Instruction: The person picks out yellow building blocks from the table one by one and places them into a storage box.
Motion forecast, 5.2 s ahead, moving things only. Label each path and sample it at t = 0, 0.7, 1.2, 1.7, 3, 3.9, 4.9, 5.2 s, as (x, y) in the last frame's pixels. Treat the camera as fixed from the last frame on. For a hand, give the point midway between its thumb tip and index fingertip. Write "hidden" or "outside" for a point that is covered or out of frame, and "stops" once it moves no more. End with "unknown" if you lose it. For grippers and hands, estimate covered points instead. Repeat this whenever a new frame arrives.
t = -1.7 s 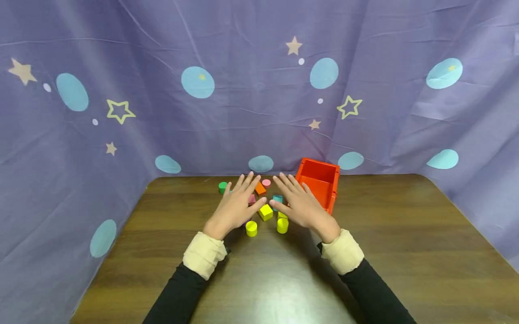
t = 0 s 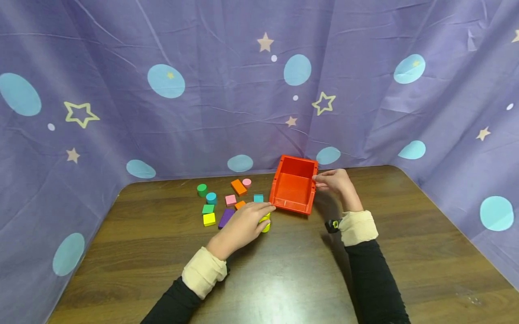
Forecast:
yellow cylinder block: (266, 226) (266, 226) (266, 226) (266, 223) (266, 227) (262, 229) (260, 210) (264, 193)
left hand: (267, 214) (264, 215) (266, 218) (266, 222) (262, 228) (261, 231) (260, 213) (264, 196)

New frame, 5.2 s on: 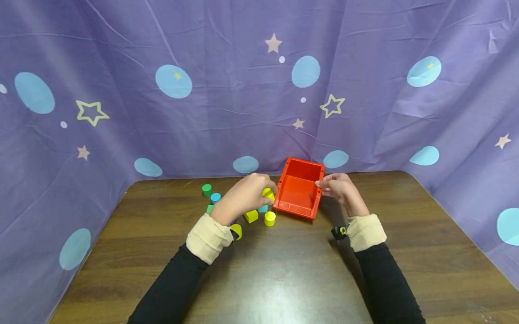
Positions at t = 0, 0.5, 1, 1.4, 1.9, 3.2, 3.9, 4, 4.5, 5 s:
yellow cylinder block: (268, 195) (281, 176) (295, 173) (302, 173) (306, 171) (309, 171) (312, 176) (312, 177) (308, 183) (307, 184)
left hand: (269, 199) (282, 181) (295, 176) (302, 175) (304, 174) (306, 173) (307, 178) (306, 179) stops

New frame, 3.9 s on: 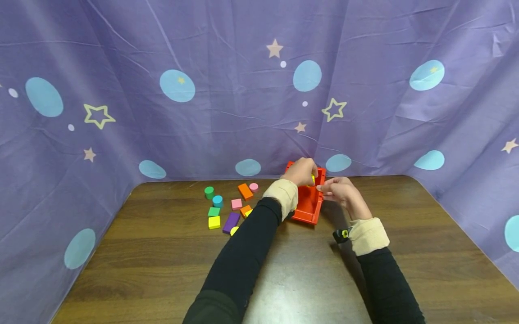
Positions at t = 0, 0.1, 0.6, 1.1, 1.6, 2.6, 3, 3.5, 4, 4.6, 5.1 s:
yellow cylinder block: (313, 179) (313, 180) (309, 186) (309, 187) (307, 189) hidden hidden hidden (315, 186) (311, 188) (311, 188)

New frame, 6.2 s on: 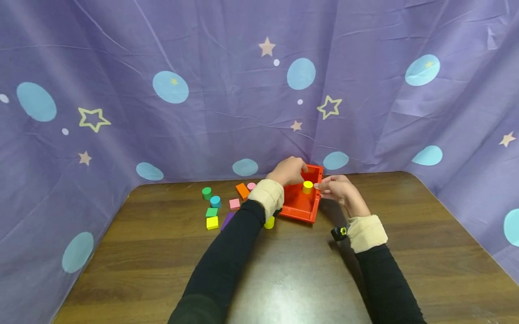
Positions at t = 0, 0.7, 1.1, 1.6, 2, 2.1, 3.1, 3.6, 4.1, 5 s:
left hand: (299, 176) (289, 164) (281, 169) (274, 183) (271, 204) (270, 206) (268, 220) (268, 223) (268, 230) (267, 229)

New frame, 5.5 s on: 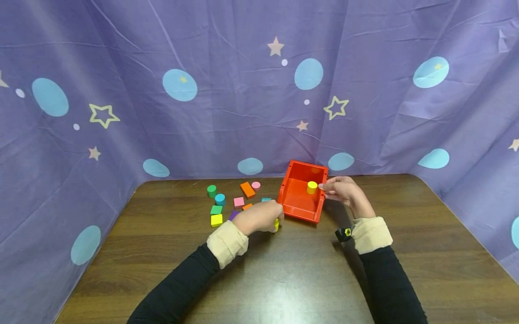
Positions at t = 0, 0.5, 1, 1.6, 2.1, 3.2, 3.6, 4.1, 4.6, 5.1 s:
yellow cylinder block: (277, 225) (278, 219) (280, 196) (292, 174) (300, 165) (308, 168) (306, 171) (307, 173) (307, 174) (304, 180)
left hand: (271, 228) (271, 220) (278, 200) (291, 178) (300, 167) (306, 169) (305, 170) (304, 172) (303, 172) (300, 173)

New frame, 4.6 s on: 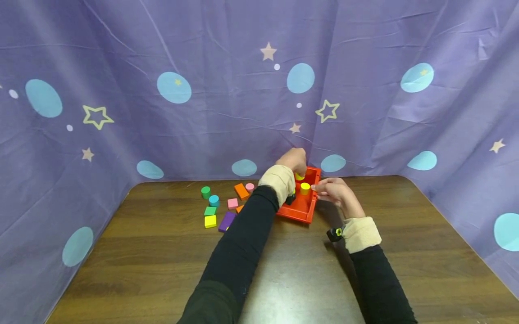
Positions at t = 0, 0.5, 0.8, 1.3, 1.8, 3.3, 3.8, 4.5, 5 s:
yellow cylinder block: (299, 176) (297, 181) (296, 183) (297, 184) hidden hidden hidden (292, 185) (292, 185)
left hand: (296, 173) (293, 174) (292, 176) (293, 177) (293, 178) (295, 177) (295, 178) (293, 166) (279, 153)

